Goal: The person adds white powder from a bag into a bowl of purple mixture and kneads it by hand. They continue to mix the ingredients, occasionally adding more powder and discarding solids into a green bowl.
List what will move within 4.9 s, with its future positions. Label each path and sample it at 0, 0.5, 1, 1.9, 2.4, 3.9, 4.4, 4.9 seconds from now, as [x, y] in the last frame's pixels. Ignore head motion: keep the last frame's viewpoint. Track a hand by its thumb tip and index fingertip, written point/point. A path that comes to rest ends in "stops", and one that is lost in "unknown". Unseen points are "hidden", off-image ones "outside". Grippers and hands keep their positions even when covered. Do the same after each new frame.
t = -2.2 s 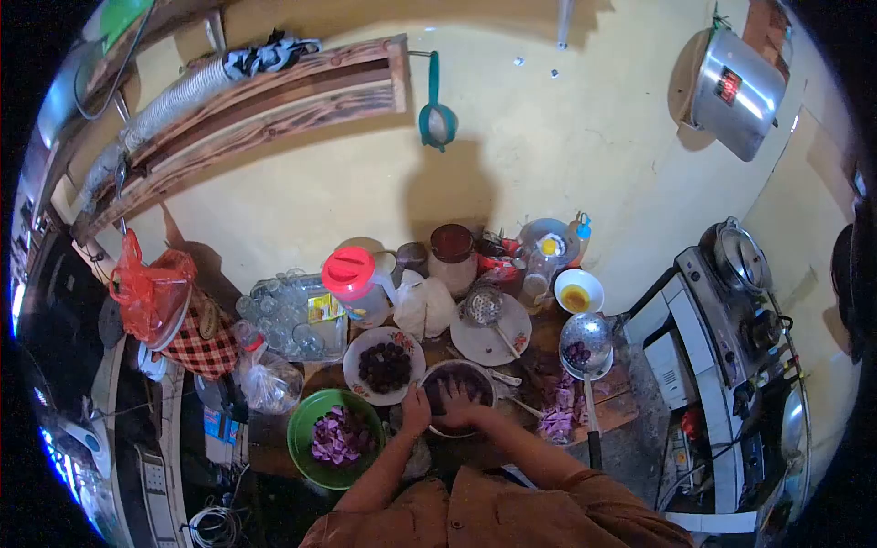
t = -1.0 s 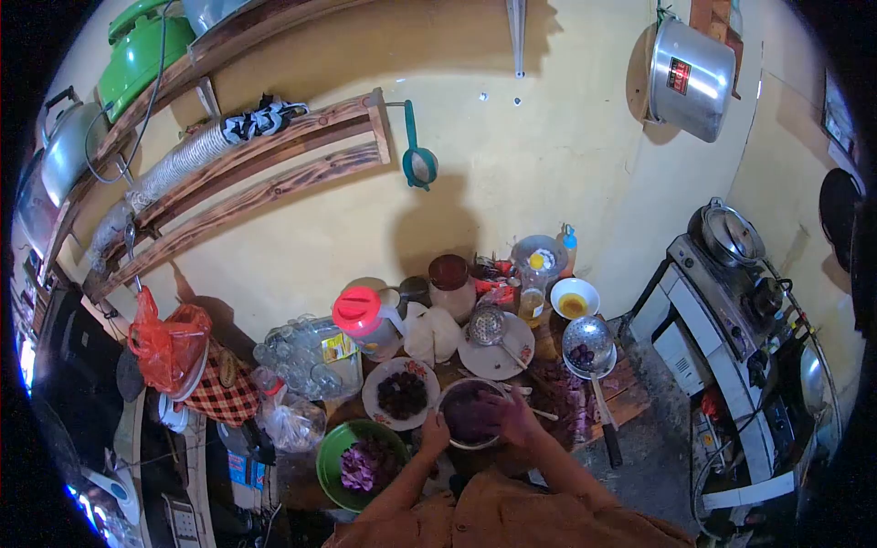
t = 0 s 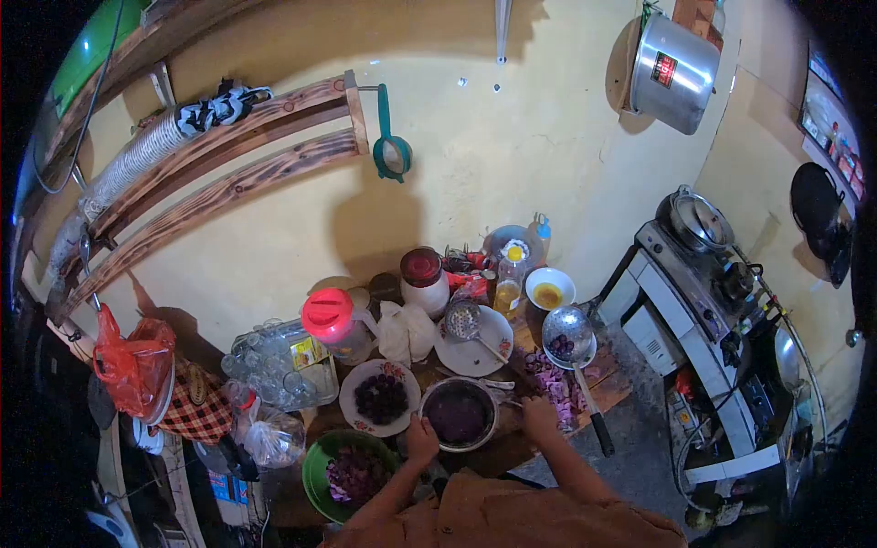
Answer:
metal spoon: [519, 403] [514, 393] [478, 328] [407, 328] [412, 333] [424, 323] [428, 326] [433, 340]
left hand: [425, 417]/[416, 410] [424, 418]/[419, 417] [426, 419]/[415, 412] [425, 419]/[418, 415] [426, 420]/[417, 416] [390, 334]/[400, 325] stops
right hand: [518, 418]/[524, 402] [527, 398]/[530, 394] [484, 330]/[488, 323] [400, 321]/[398, 315] [412, 315]/[414, 312] [422, 307]/[422, 307] [430, 306]/[430, 305] [445, 317]/[446, 315]

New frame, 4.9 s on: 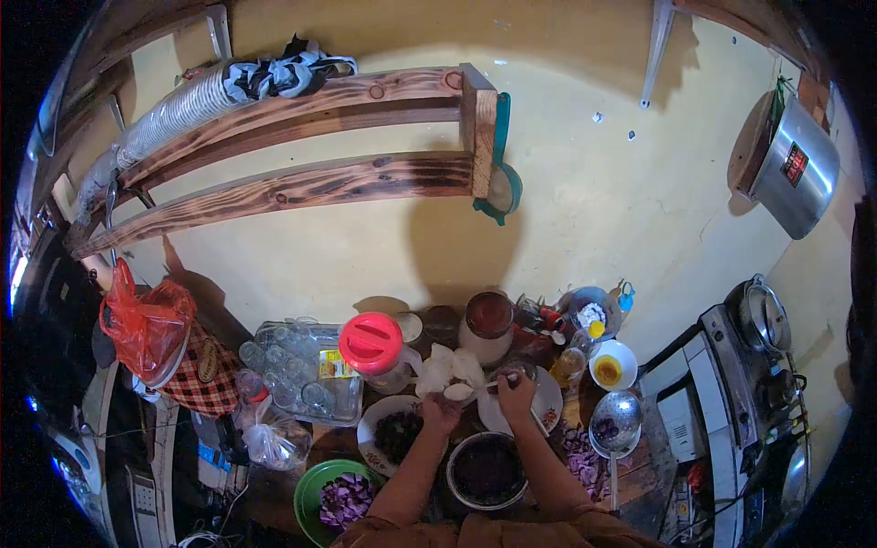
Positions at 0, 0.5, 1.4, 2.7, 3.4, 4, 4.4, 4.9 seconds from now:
metal spoon: [477, 389] [482, 397] [519, 454] [529, 464] [540, 467] [553, 479] [555, 483] [559, 486]
left hand: [433, 383]/[449, 375] [429, 385]/[447, 375] [445, 451]/[464, 443] [488, 470]/[486, 461] [492, 476]/[487, 464] [486, 490]/[485, 471] [478, 487]/[480, 479] [478, 478]/[478, 473]
right hand: [501, 378]/[502, 375] [511, 390]/[511, 388] [549, 458]/[549, 453] [568, 487]/[570, 480] [577, 485]/[579, 478] [561, 492]/[578, 480] [546, 496]/[563, 478] [501, 485]/[500, 470]

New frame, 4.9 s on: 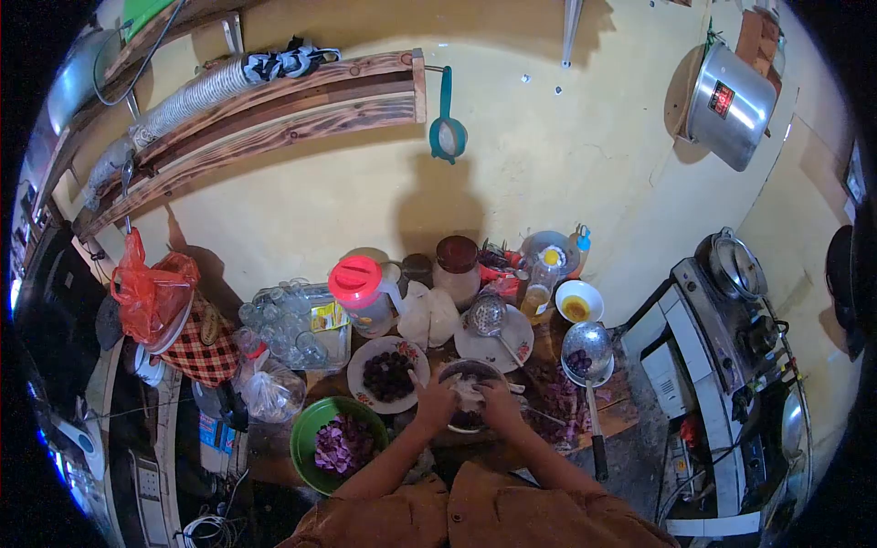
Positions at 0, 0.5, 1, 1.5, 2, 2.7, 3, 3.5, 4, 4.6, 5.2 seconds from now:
left hand: [457, 398]/[457, 393] [434, 388]/[432, 368] [433, 389]/[431, 367] [433, 392]/[428, 369] [436, 394]/[430, 372] [441, 396]/[432, 375] [439, 395]/[433, 373] [438, 395]/[432, 373] [439, 396]/[431, 374] [440, 393]/[426, 375] [440, 390]/[423, 375]
right hand: [480, 405]/[477, 389] [458, 410]/[455, 395] [462, 393]/[464, 389] [454, 398]/[455, 387] [462, 400]/[465, 393] [481, 399]/[482, 392] [467, 409]/[471, 386] [489, 401]/[491, 390] [478, 402]/[487, 391] [460, 408]/[460, 393] [462, 412]/[471, 397]

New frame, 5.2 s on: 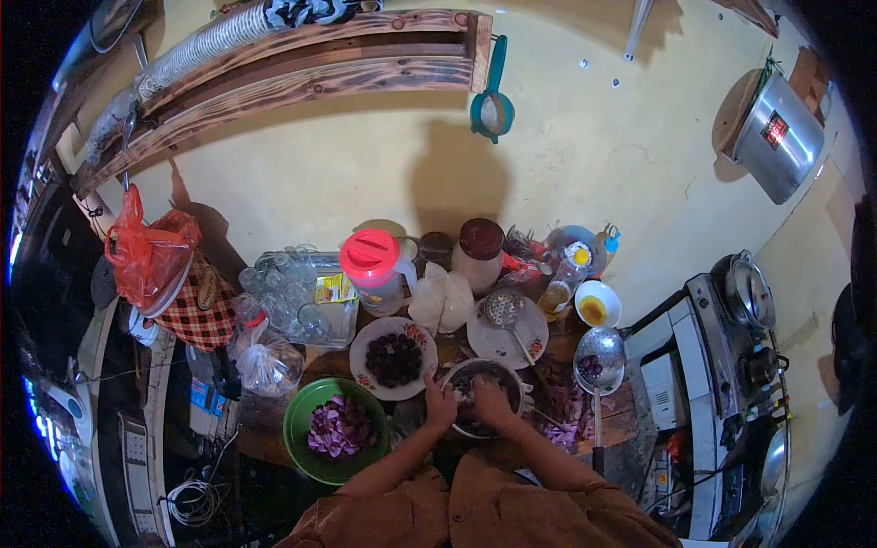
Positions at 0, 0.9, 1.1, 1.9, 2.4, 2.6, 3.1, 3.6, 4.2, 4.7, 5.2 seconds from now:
left hand: [448, 383]/[432, 366] [451, 390]/[435, 371] [450, 388]/[435, 370] [449, 387]/[437, 364] [452, 386]/[437, 358] [454, 388]/[439, 361] [451, 389]/[437, 364] [447, 386]/[432, 365] [444, 386]/[428, 369] [446, 386]/[428, 368] [459, 391]/[457, 374]
right hand: [467, 407]/[478, 392] [477, 419]/[487, 399] [471, 421]/[495, 398] [459, 403]/[474, 381] [477, 409]/[485, 393] [481, 425]/[486, 395] [474, 415]/[470, 387] [473, 401]/[494, 375] [466, 421]/[464, 393] [472, 405]/[474, 391] [470, 411]/[481, 393]

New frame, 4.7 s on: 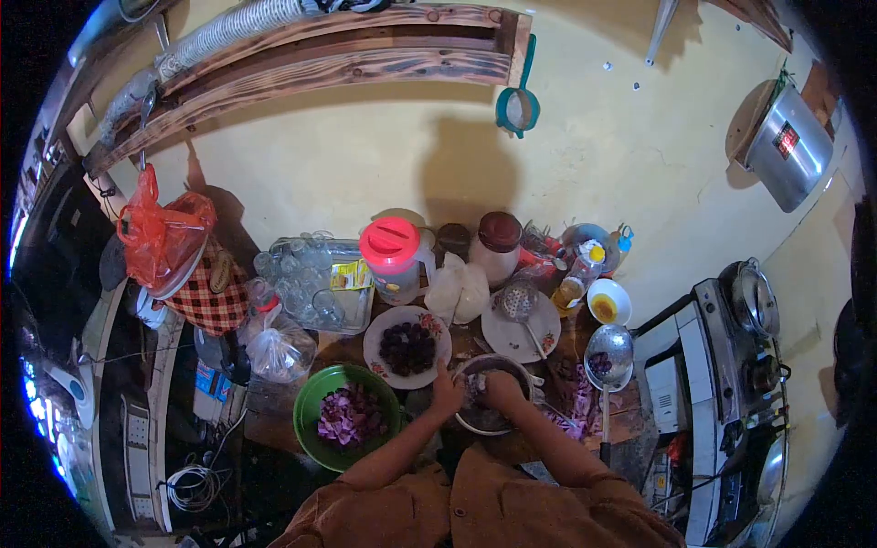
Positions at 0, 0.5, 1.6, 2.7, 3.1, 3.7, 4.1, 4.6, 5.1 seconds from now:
left hand: [460, 376]/[443, 357] [473, 381]/[471, 364] [468, 381]/[469, 370] [463, 377]/[466, 364] [464, 375]/[464, 364] [463, 374]/[462, 365] [463, 375]/[461, 366] [463, 374]/[462, 368] [456, 374]/[453, 367]
right hand: [484, 396]/[487, 382] [483, 401]/[494, 384] [495, 424]/[508, 381] [494, 414]/[494, 383] [481, 413]/[491, 387] [483, 384]/[498, 366] [491, 414]/[502, 380] [485, 390]/[490, 378] [485, 422]/[487, 395]

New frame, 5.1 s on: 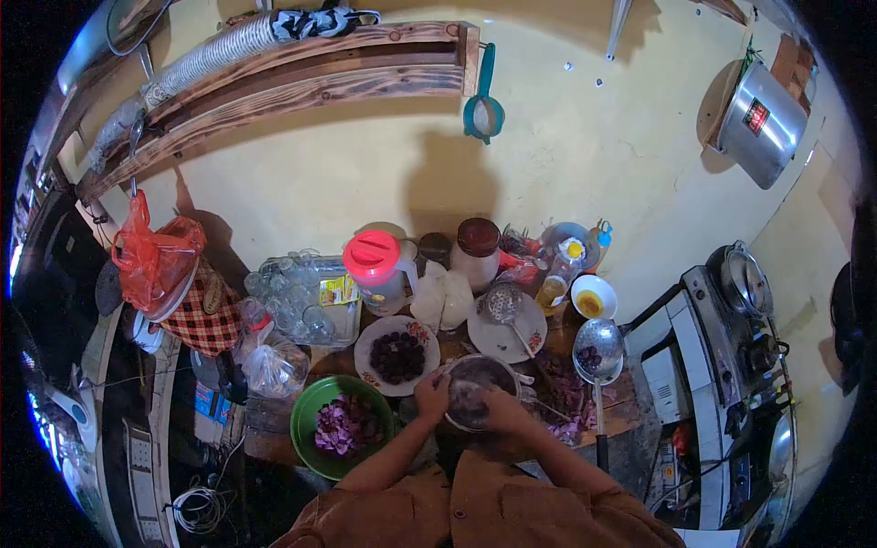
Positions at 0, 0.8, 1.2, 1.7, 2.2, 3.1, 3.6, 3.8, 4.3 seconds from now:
right hand: [476, 421]/[476, 395] [464, 402]/[473, 387] [479, 428]/[476, 403] [459, 408]/[468, 385] [467, 407]/[484, 379] [485, 426]/[471, 393] [468, 416]/[471, 395] [468, 406]/[474, 389] [483, 419]/[488, 384]

